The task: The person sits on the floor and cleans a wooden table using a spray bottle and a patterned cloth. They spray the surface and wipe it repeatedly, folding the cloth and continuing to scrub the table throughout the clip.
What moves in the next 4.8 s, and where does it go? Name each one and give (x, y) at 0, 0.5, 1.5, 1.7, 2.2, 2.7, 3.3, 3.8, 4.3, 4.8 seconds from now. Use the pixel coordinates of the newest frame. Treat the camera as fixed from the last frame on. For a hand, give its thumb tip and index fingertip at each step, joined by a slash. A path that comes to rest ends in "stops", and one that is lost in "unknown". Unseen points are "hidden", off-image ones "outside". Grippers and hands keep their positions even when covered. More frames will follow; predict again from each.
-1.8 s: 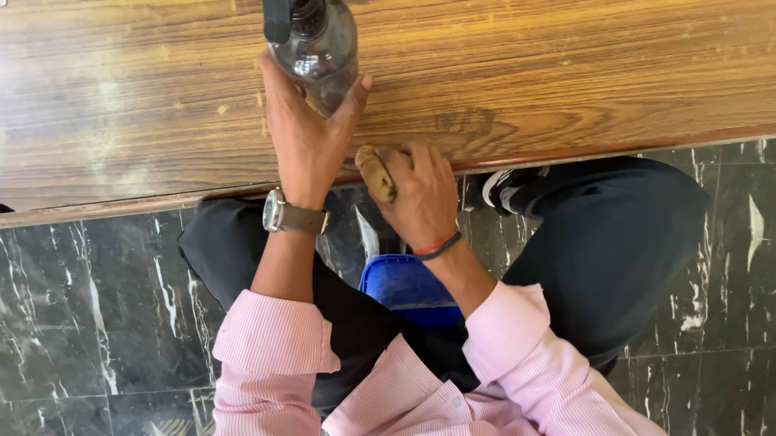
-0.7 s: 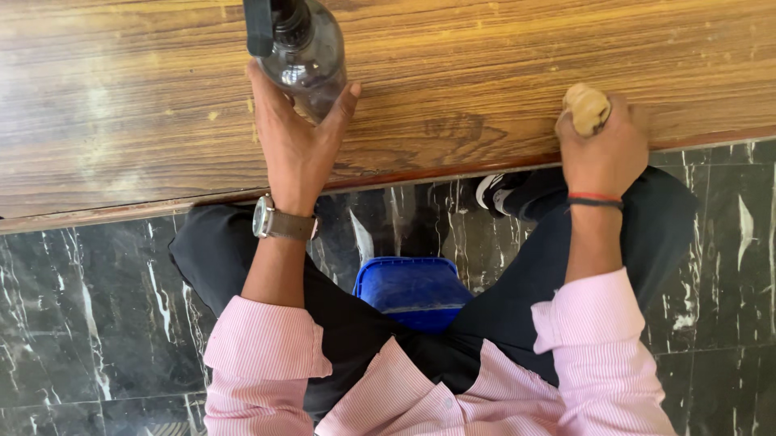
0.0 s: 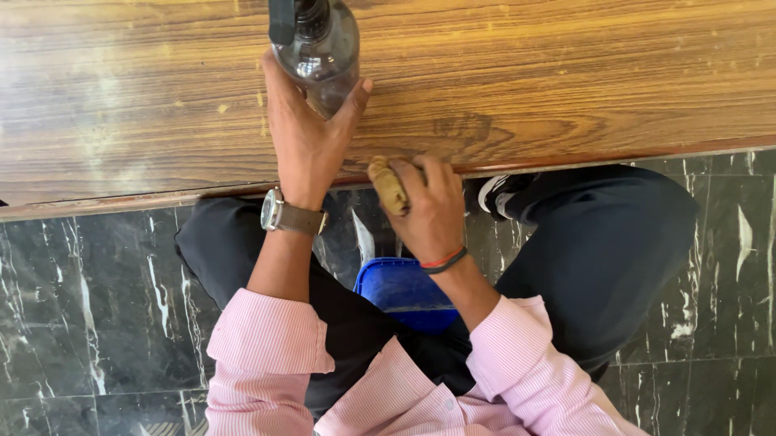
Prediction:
clear spray bottle with black trigger: (316, 48) (313, 44) (306, 54) (290, 51) (293, 58) (295, 60) (288, 52) (277, 50) (280, 42) (293, 44)
yellow and purple patterned cloth: (389, 187) (388, 109) (581, 136) (497, 163) (376, 121) (399, 87) (560, 99) (411, 169) (360, 75) (363, 43)
left hand: (368, 84)/(293, 37) (367, 82)/(294, 39) (361, 92)/(281, 41) (346, 84)/(268, 45) (336, 97)/(257, 46) (347, 96)/(267, 48) (348, 87)/(258, 41) (346, 82)/(251, 39) (343, 80)/(255, 33) (351, 75)/(256, 23)
right hand: (385, 194)/(394, 163) (390, 121)/(394, 87) (565, 141)/(598, 120) (485, 170)/(509, 145) (376, 127)/(384, 98) (400, 97)/(409, 68) (547, 107)/(573, 87) (407, 173)/(419, 149) (356, 77)/(366, 50) (360, 49)/(368, 16)

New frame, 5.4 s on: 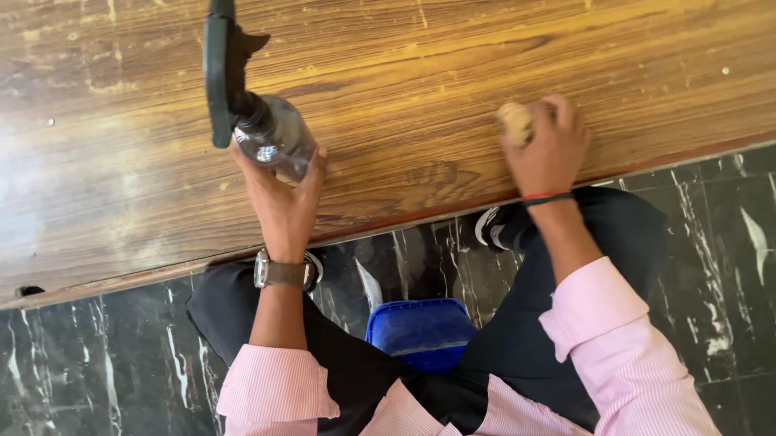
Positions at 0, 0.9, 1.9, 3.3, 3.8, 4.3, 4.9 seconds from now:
yellow and purple patterned cloth: (517, 122) (389, 166) (375, 179) (466, 85) (431, 122) (382, 182) (488, 85)
left hand: (325, 155)/(242, 123) (333, 152)/(265, 125) (342, 162)/(286, 139) (335, 170)/(291, 136) (341, 162)/(283, 138) stops
right hand: (507, 133)/(528, 108) (395, 174)/(385, 150) (384, 182)/(373, 158) (459, 94)/(476, 67) (428, 131)/(436, 100) (388, 190)/(381, 160) (479, 97)/(501, 69)

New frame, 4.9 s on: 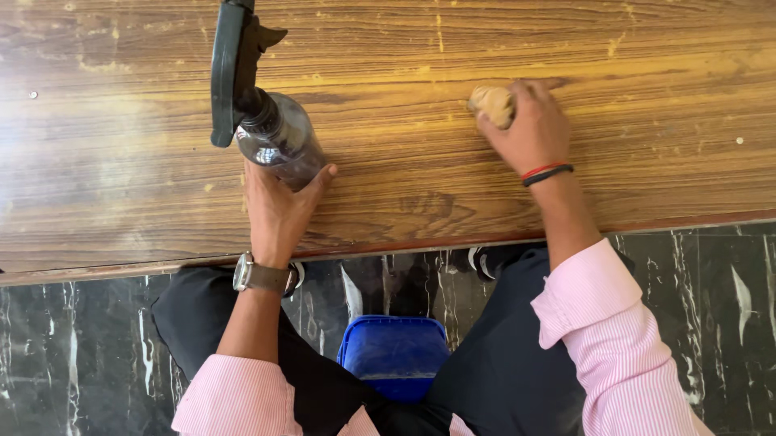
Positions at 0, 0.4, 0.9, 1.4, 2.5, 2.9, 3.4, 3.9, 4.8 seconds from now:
yellow and purple patterned cloth: (492, 105) (371, 209) (477, 105) (361, 217) (362, 208) (445, 118) (357, 221) (412, 149) (432, 134)
right hand: (483, 117)/(507, 91) (381, 218)/(373, 187) (468, 117)/(488, 91) (370, 232)/(359, 200) (373, 213)/(363, 187) (443, 129)/(452, 105) (370, 231)/(356, 202) (407, 161)/(415, 135) (424, 143)/(434, 120)

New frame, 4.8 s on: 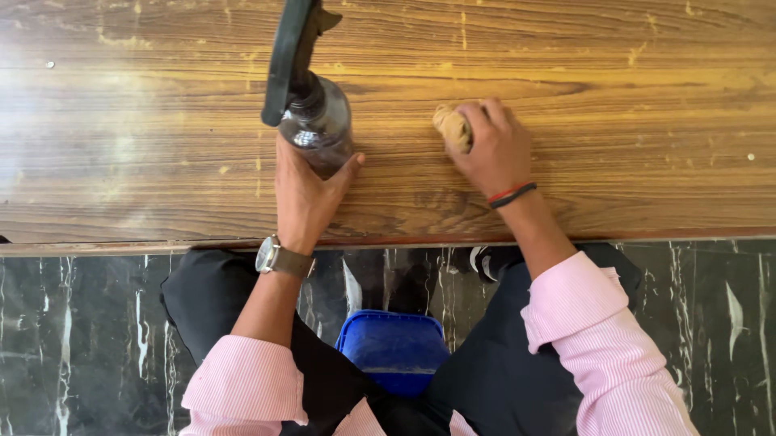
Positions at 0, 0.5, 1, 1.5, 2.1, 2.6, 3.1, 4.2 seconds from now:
clear spray bottle with black trigger: (315, 119) (304, 119) (305, 114) (298, 112) (308, 114) (292, 115) (288, 107) (309, 109)
yellow and purple patterned cloth: (453, 128) (391, 185) (444, 135) (394, 173) (442, 131) (402, 171) (493, 101) (400, 171)
left hand: (361, 158)/(304, 114) (359, 156)/(311, 123) (353, 153)/(289, 108) (353, 152)/(302, 117) (359, 153)/(307, 113) (352, 152)/(304, 128) (349, 146)/(280, 109) (358, 148)/(286, 99)
right hand: (445, 137)/(456, 114) (398, 193)/(393, 164) (441, 146)/(451, 119) (405, 183)/(395, 151) (441, 150)/(453, 119) (418, 178)/(410, 146) (492, 110)/(512, 85) (410, 181)/(404, 152)

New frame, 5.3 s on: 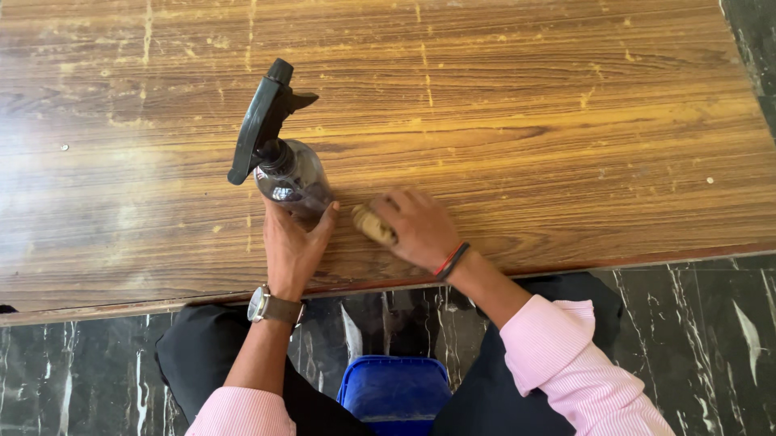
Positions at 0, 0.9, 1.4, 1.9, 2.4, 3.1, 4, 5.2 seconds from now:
yellow and purple patterned cloth: (375, 224) (369, 228) (400, 187) (403, 182) (426, 162) (404, 189) (420, 207) (468, 186)
left hand: (338, 206)/(281, 170) (344, 211)/(300, 181) (338, 212)/(291, 179) (332, 206)/(280, 174) (334, 207)/(277, 169) (334, 209)/(274, 168) (335, 210)/(274, 170) (381, 240)/(362, 218)
right hand: (381, 233)/(375, 206) (372, 237)/(369, 207) (403, 197)/(405, 172) (397, 190)/(402, 167) (427, 172)/(434, 147) (390, 208)/(401, 176) (435, 178)/(433, 161) (541, 123)/(521, 119)

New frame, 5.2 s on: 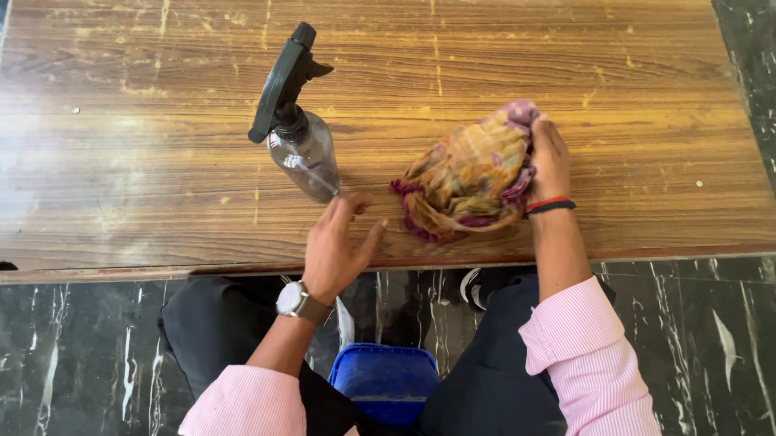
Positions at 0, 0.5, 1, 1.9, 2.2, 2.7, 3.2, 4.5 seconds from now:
yellow and purple patterned cloth: (469, 176) (451, 195) (487, 145) (473, 124) (447, 180) (435, 162) (431, 169) (473, 150)
left hand: (382, 222)/(364, 199) (391, 208)/(373, 181) (396, 135)/(391, 118) (405, 98)/(413, 71) (403, 223)/(416, 205) (386, 188)/(356, 148) (384, 200)/(385, 185) (432, 168)/(432, 160)
right hand: (542, 115)/(523, 111) (465, 152)/(467, 134) (597, 103)/(601, 89) (578, 103)/(584, 84) (554, 153)/(545, 152) (504, 135)/(514, 100) (493, 162)/(489, 139) (457, 196)/(463, 154)

